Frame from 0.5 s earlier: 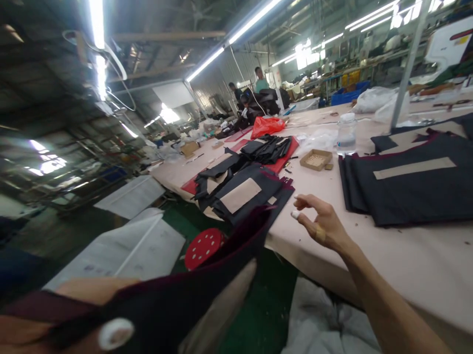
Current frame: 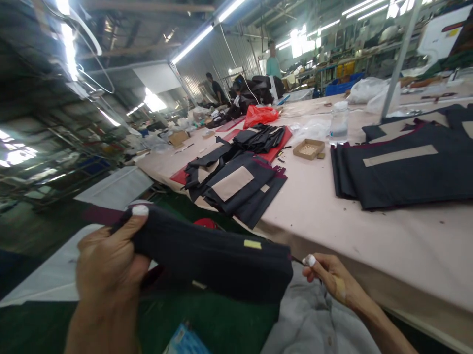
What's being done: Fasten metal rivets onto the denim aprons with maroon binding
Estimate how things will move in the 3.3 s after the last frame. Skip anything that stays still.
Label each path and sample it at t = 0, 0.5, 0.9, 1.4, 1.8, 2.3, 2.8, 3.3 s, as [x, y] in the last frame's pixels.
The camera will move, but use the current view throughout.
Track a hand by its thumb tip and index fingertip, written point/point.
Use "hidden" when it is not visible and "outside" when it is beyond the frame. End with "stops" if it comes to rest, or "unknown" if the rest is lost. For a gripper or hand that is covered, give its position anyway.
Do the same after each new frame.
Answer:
dark denim apron with maroon binding and beige pocket: [211, 258] [290, 255] [341, 281] [330, 274] [321, 268] [321, 270] [319, 283] [325, 288]
right hand: [310, 260]/[305, 272] [349, 257]/[344, 248] [409, 282]/[418, 279] [354, 205]/[346, 207] [345, 208]/[345, 212] [348, 210]/[346, 215] [346, 218]/[349, 220] [333, 234]/[333, 232]

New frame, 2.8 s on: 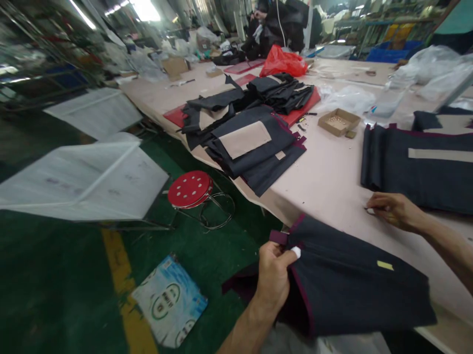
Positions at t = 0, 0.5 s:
left hand: [302, 250]/[300, 240] [305, 255]/[300, 256]
right hand: [370, 210]/[368, 211] [364, 225]/[364, 223]

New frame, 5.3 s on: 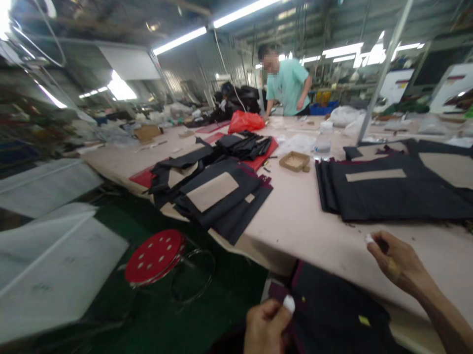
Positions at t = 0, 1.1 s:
dark denim apron with maroon binding and beige pocket: [336, 317] outside
left hand: [302, 303]/[300, 314] [323, 314]/[322, 323]
right hand: [369, 244]/[371, 248] [334, 315]/[338, 318]

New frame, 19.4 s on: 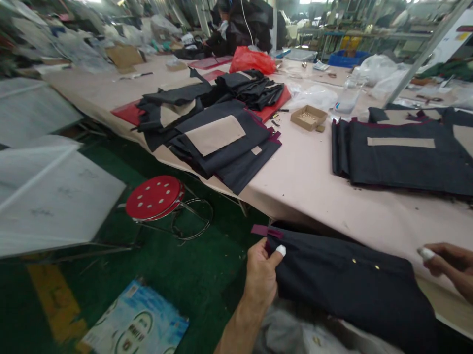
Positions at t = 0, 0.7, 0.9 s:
dark denim apron with maroon binding and beige pocket: [344, 285] [322, 266] [324, 265]
right hand: [422, 250]/[422, 244] [359, 187]/[357, 188] [359, 189]/[357, 188]

